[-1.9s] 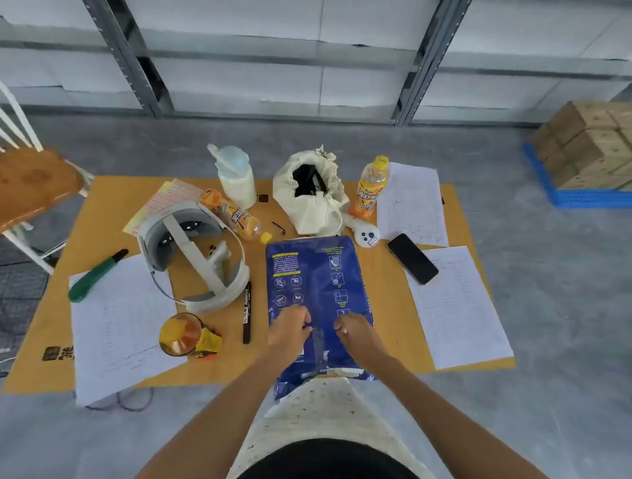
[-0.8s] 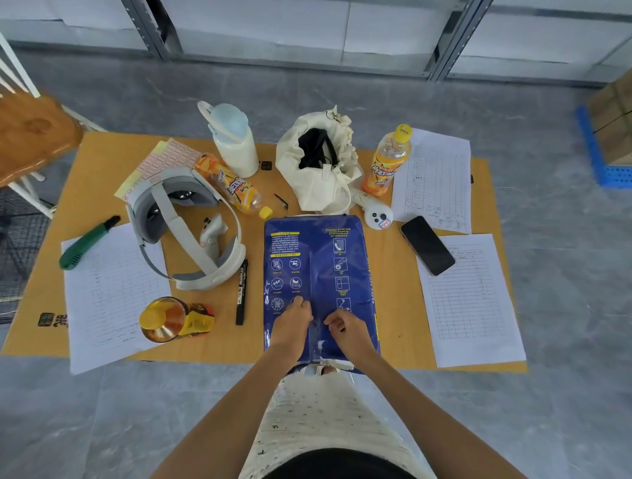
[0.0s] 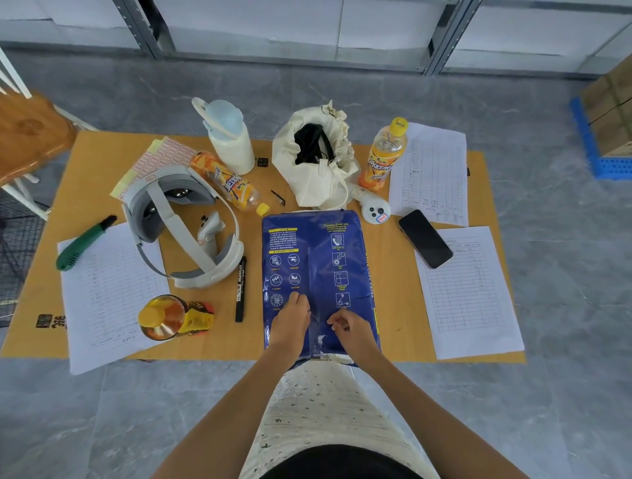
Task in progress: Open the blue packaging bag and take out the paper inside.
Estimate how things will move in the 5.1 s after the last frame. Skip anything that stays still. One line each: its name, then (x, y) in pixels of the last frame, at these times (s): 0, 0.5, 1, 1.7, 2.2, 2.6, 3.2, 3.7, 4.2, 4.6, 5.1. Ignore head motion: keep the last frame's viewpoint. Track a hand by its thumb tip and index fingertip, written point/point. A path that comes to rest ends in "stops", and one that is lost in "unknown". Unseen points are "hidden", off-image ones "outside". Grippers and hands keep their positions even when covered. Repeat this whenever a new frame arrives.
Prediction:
blue packaging bag: (317, 284) (317, 284) (318, 289) (318, 301) (321, 313) (318, 306) (317, 300) (318, 299) (317, 299) stops
stack of white paper: hidden hidden hidden hidden hidden hidden (327, 346) (327, 346) (327, 346) (314, 329) (312, 330)
left hand: (310, 308)/(306, 303) (308, 310)/(304, 305) (314, 356)/(312, 349) (298, 413)/(299, 408) (298, 377)/(297, 366) (293, 377)/(301, 365) (302, 369)/(299, 331) (287, 344)/(290, 333) (267, 368)/(277, 353) (279, 387)/(289, 348) (282, 356)/(290, 346)
right hand: (340, 321)/(331, 321) (341, 323)/(332, 323) (340, 327)/(331, 325) (344, 363)/(338, 334) (368, 351)/(364, 337) (359, 374)/(349, 360) (369, 358)/(368, 324) (382, 341)/(380, 310) (355, 352)/(338, 327) (349, 366)/(343, 334) (352, 345)/(340, 326)

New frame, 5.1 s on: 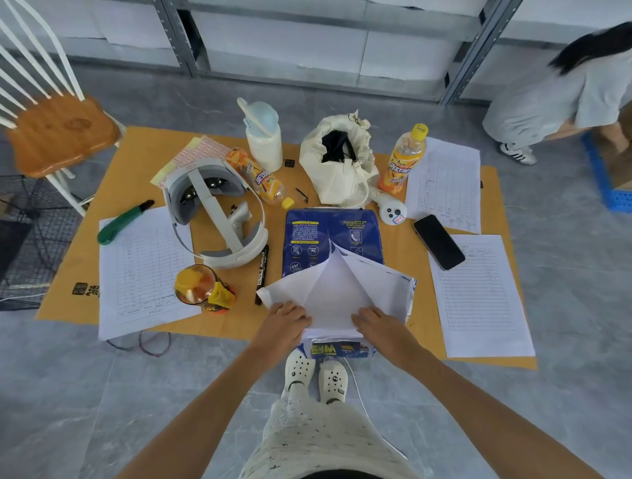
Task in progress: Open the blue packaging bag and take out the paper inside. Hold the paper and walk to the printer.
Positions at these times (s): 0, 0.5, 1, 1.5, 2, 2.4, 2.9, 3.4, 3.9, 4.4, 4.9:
blue packaging bag: (333, 279) (346, 307) (346, 307) (346, 307) (346, 307) (346, 307) hidden hidden hidden hidden hidden
stack of white paper: (334, 301) (347, 294) (374, 207) (403, 157) (230, 149) hidden hidden hidden hidden hidden hidden
left hand: (298, 336)/(306, 328) (314, 276)/(320, 275) (334, 221)/(328, 188) (335, 162)/(334, 153) (169, 154)/(152, 122) unknown
right hand: (365, 331)/(355, 313) (396, 301)/(387, 292) (456, 120)/(445, 123) outside (290, 112)/(281, 117) outside unknown

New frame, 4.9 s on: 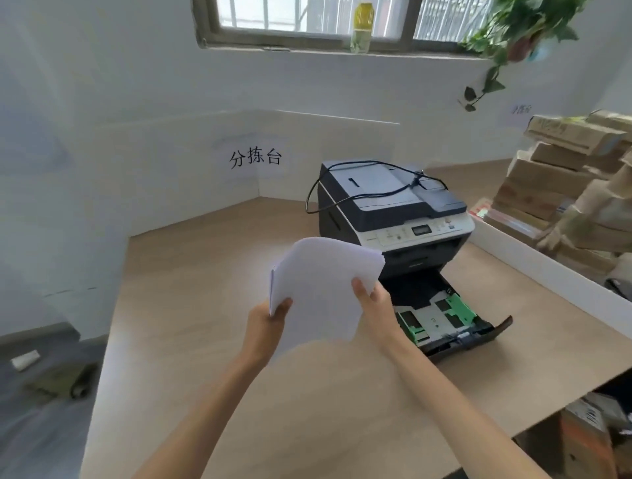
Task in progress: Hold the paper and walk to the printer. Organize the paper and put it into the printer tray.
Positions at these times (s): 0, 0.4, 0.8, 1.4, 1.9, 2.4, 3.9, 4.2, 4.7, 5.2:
stack of white paper: (322, 293) (313, 322) (317, 320) (310, 305) (290, 266) (303, 296) (314, 343) (281, 288) (309, 278) (308, 307)
left hand: (286, 302)/(290, 317) (296, 338)/(299, 332) (292, 338)/(293, 330) (288, 325)/(291, 320) (273, 290)/(266, 275) (257, 303)/(260, 305) (272, 361)/(277, 361) (260, 319)/(259, 314) (223, 274)/(251, 278) (292, 323)/(293, 329)
right hand: (350, 278)/(346, 280) (329, 317)/(329, 311) (333, 311)/(332, 305) (357, 274)/(354, 269) (344, 266)/(336, 264) (347, 278)/(341, 280) (344, 325)/(344, 327) (347, 278)/(336, 281) (332, 263)/(325, 261) (323, 304)/(322, 300)

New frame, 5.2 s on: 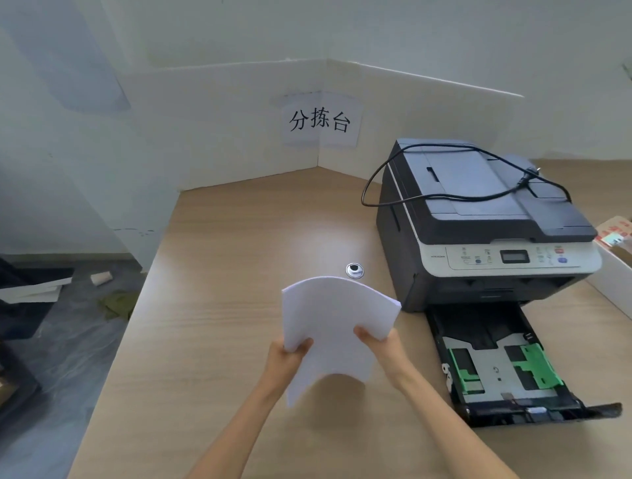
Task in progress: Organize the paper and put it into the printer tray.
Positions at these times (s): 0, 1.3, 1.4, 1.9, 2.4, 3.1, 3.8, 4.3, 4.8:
stack of white paper: (335, 330) (583, 419) (590, 410) (593, 351) (564, 387) (521, 375) (505, 368) (502, 366) (505, 362)
black printer paper tray: (496, 364) hidden hidden (494, 372) (489, 385) (512, 381) stops
left hand: (312, 344)/(311, 352) (535, 394)/(550, 403) (537, 389)/(552, 394) (499, 433)/(516, 406) (511, 455)/(514, 446) (491, 382)/(489, 373) (476, 370)/(464, 359) (474, 369)/(458, 355) (482, 384)/(463, 351)
right hand: (355, 331)/(353, 326) outside outside outside (621, 410)/(609, 406) (560, 377)/(546, 374) (546, 367)/(534, 362) (542, 366)/(534, 362) (557, 379)/(541, 347)

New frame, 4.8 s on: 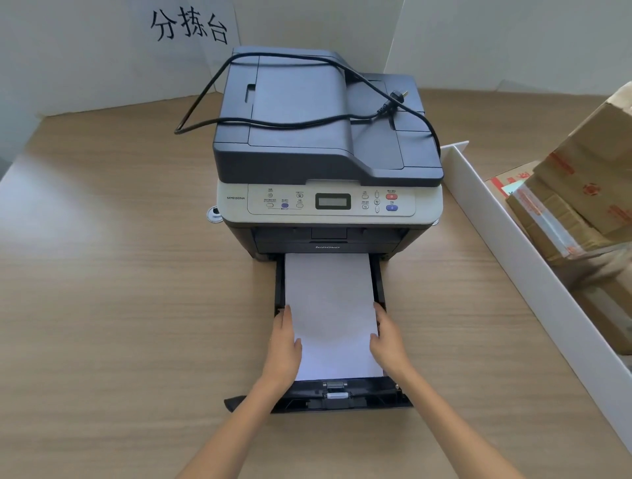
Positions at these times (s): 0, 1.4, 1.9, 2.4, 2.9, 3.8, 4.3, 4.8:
stack of white paper: (332, 316) (330, 317) (330, 317) (330, 317) (330, 317) (330, 317) (330, 317) (325, 270)
black printer paper tray: (332, 334) (332, 334) (332, 334) (332, 334) (332, 334) (332, 334) (331, 331) (326, 285)
left hand: (293, 337)/(284, 303) (258, 359)/(270, 337) (262, 365)/(275, 336) (266, 367)/(277, 340) (266, 366)/(282, 341) (235, 367)/(241, 355) (234, 385)/(235, 395) (253, 333)/(249, 324)
right hand: (377, 335)/(376, 303) (386, 362)/(385, 338) (385, 360)/(385, 338) (383, 357)/(386, 341) (383, 359)/(381, 344) (409, 371)/(407, 358) (421, 390)/(417, 394) (399, 326)/(410, 308)

